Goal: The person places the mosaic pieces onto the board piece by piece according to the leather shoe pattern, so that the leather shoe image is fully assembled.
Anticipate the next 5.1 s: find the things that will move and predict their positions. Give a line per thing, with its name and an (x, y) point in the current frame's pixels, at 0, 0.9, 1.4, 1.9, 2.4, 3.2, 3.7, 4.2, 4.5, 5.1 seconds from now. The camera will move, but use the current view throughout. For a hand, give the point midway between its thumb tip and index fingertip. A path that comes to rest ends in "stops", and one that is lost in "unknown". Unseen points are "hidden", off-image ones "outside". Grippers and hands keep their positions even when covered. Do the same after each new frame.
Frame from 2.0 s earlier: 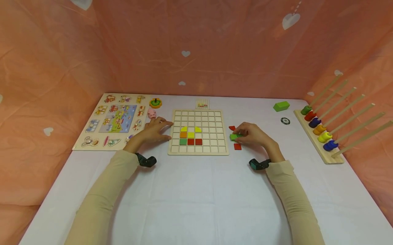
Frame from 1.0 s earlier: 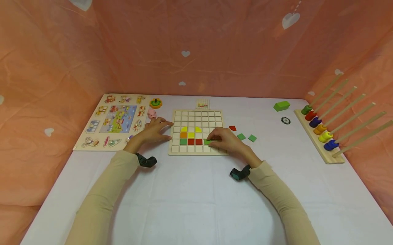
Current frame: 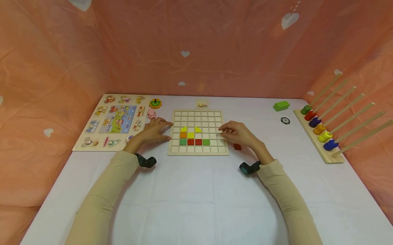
green square tile: (241, 137) (240, 137) (230, 133) (214, 141) stops
right hand: (219, 134) (238, 137) (228, 134) (214, 143) (211, 144) (228, 138) (235, 146) (235, 147) (237, 145) (249, 139)

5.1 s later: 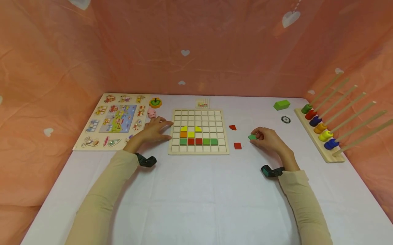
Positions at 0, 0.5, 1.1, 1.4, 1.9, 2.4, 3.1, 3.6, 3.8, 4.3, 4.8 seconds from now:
green square tile: (252, 137) (225, 131) (199, 135) stops
red square tile: (238, 146) (238, 146) (238, 146) (238, 146) (238, 146) (238, 146) (235, 142) (215, 133) (208, 134) stops
right hand: (250, 138) (223, 132) (198, 137) (197, 137) (205, 132) (230, 142) (232, 143) (212, 135) (206, 135) (204, 137) (206, 132)

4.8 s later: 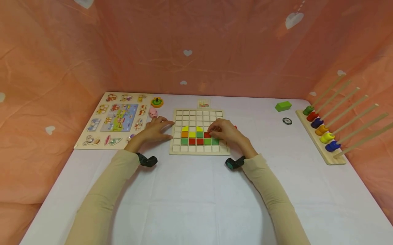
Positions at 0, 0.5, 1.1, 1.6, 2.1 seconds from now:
red trapezoid tile: (235, 127) (234, 127) (234, 127) (220, 132) hidden
right hand: (207, 132) (229, 124) (232, 127) (217, 132) unknown

